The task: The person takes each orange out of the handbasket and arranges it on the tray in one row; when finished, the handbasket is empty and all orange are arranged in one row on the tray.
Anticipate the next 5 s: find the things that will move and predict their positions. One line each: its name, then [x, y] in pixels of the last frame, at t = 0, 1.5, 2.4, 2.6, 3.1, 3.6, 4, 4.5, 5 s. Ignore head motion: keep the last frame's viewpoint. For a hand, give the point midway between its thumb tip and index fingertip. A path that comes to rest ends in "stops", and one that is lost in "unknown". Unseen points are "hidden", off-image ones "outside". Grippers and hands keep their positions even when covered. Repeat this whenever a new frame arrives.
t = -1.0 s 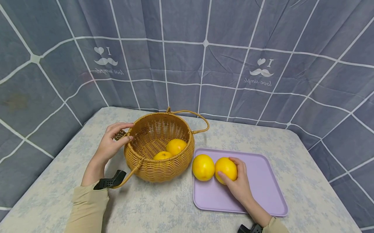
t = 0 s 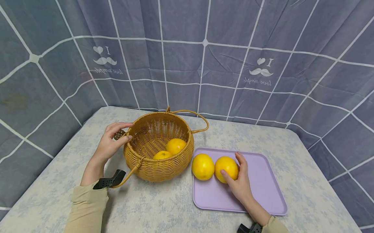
orange: [176, 148] [176, 148] [176, 148] [176, 148] [176, 148] [176, 148] [171, 154] [167, 156] [167, 155]
orange: [163, 156] [163, 156] [163, 156] [163, 156] [163, 156] [163, 156] [147, 155] [144, 151] [144, 151]
right hand: [228, 163] [183, 111] [153, 125] [152, 127] [151, 137] [154, 144] [155, 144] [157, 150] [161, 153]

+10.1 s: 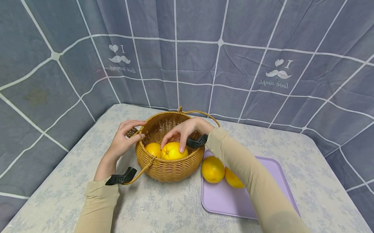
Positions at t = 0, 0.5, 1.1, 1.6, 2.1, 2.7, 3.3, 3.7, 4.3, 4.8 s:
orange: [174, 152] [171, 149] [169, 138] [192, 127] [214, 125] [243, 137] [264, 157] [264, 165] [265, 169] [263, 171]
right hand: [168, 151] [166, 146] [167, 132] [191, 118] [213, 116] [244, 127] [267, 147] [266, 154] [265, 159] [263, 160]

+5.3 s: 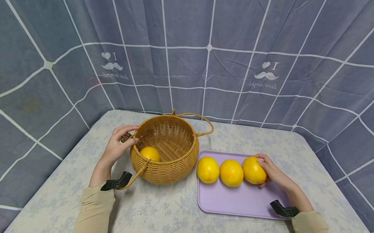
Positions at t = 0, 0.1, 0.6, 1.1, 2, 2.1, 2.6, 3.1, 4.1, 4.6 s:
right hand: [255, 160] [254, 160] [253, 161] [253, 163] [250, 175] [251, 175] [249, 173] [249, 172] [244, 140] [215, 122]

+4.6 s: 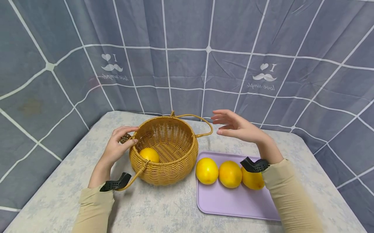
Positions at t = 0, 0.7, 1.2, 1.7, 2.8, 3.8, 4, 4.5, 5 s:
right hand: [214, 123] [172, 113] [154, 126] [147, 138] [145, 145] [151, 152] stops

